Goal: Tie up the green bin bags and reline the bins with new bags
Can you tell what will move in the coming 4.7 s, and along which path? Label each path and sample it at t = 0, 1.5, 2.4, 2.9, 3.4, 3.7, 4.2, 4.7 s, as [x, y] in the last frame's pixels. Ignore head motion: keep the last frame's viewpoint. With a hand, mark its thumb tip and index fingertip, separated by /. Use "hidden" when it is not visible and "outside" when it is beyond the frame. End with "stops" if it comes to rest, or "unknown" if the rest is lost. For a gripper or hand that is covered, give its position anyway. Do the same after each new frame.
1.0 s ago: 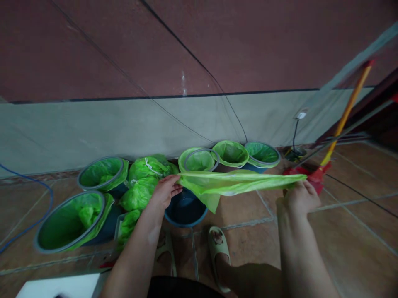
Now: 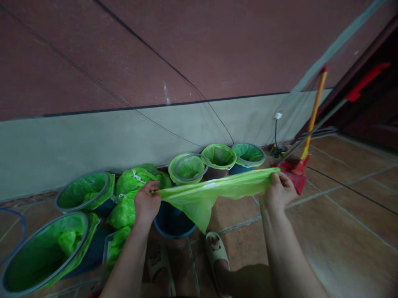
green bin bag: [215, 193] [195, 192] [200, 199] [193, 210] [184, 225] [189, 231] [178, 214] [184, 205]
left hand: [160, 194]/[160, 184] [169, 189]/[171, 177] [194, 199]/[189, 209] [193, 194]/[193, 192] [140, 205]/[138, 192] [140, 200]/[140, 193] [134, 195]/[133, 190] [130, 192]/[128, 188]
right hand: [275, 174]/[277, 174] [193, 204]/[200, 180] unknown

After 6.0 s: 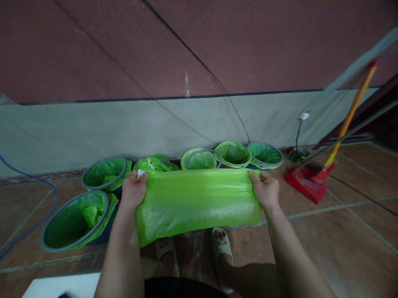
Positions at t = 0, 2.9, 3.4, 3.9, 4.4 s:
green bin bag: [199, 201] [191, 206] stops
left hand: [149, 174]/[147, 177] [190, 192]/[190, 194] unknown
right hand: [248, 173]/[249, 175] [194, 195]/[199, 202] unknown

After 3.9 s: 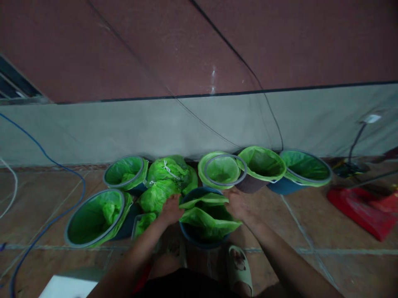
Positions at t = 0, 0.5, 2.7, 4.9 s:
left hand: [182, 210]/[182, 197] [193, 196]/[193, 201] [178, 227]/[178, 214] [204, 239]/[206, 242]
right hand: [227, 204]/[222, 194] [215, 196]/[215, 201] [236, 231]/[235, 221] [229, 235]/[226, 237]

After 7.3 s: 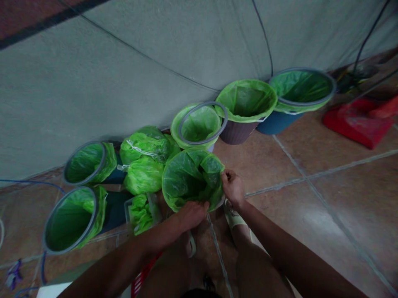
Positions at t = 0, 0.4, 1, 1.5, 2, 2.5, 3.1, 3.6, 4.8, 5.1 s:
green bin bag: [193, 180] [196, 180] [195, 183] [196, 191] [197, 194] [196, 194] [197, 195] [196, 194] [199, 196] [200, 198]
dark blue round bin: [193, 184] [193, 184] [192, 186] [192, 192] [189, 190] [186, 191] [186, 192] [183, 190] [185, 190] [187, 192]
left hand: [205, 213]/[207, 210] [205, 223]/[208, 206] [170, 189]/[168, 185] [168, 170]/[162, 164] [184, 163]/[186, 161] [184, 173]/[180, 154] [184, 168]/[185, 148] [173, 157]/[176, 157] [190, 159]/[190, 167] [188, 168]/[189, 166]
right hand: [220, 173]/[219, 173] [220, 179]/[225, 170] [217, 178]/[221, 164] [225, 155]/[223, 156] [208, 163]/[204, 156] [206, 165]/[207, 152] [208, 164]/[203, 160] [205, 157]/[205, 154] [193, 158]/[192, 163] [197, 165]/[191, 163]

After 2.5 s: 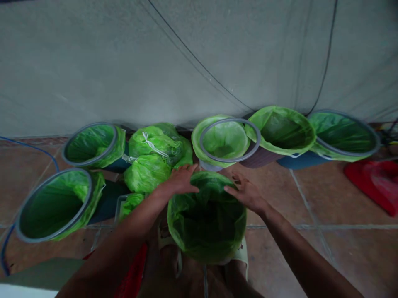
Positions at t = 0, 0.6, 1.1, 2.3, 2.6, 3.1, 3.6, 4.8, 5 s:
green bin bag: [206, 217] [207, 218] [207, 218] [209, 221] [210, 223] [208, 224] [211, 228] [196, 216] [196, 214]
dark blue round bin: [206, 219] [207, 220] [206, 219] [206, 218] [207, 220] [205, 221] [208, 224] [193, 209] [193, 208]
left hand: [199, 189]/[199, 165] [199, 182]/[206, 160] [192, 168]/[193, 167] [209, 174]/[205, 182] [203, 183]/[204, 181] [187, 180]/[181, 166] [205, 181]/[203, 185] [201, 170]/[198, 174] [197, 175]/[199, 173]
right hand: [225, 187]/[228, 172] [226, 186]/[221, 178] [230, 179]/[227, 175] [213, 175]/[209, 179] [215, 183]/[208, 178] [232, 201]/[238, 190] [215, 181]/[211, 183] [208, 173]/[204, 174] [208, 178]/[204, 174]

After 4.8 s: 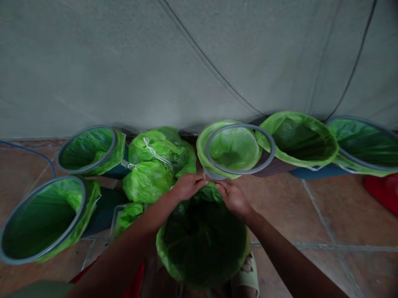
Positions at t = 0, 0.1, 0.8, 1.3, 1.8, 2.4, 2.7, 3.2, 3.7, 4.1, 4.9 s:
green bin bag: [203, 236] [203, 234] [211, 236] [211, 239] [209, 238] [211, 238] [213, 238] [206, 238] [206, 240] [204, 239] [213, 238]
dark blue round bin: [203, 238] [203, 237] [211, 239] [211, 241] [209, 241] [211, 241] [213, 240] [206, 240] [206, 242] [204, 242] [213, 241]
left hand: [208, 181]/[204, 185] [204, 187]/[206, 184] [179, 174]/[177, 167] [196, 191]/[198, 188] [194, 198]/[188, 173] [211, 185]/[210, 186] [205, 188]/[209, 184] [200, 193]/[201, 166] [200, 190]/[201, 188] [200, 193]/[206, 176] [205, 191]/[207, 187]
right hand: [217, 185]/[211, 185] [216, 191]/[211, 185] [241, 212]/[247, 198] unknown

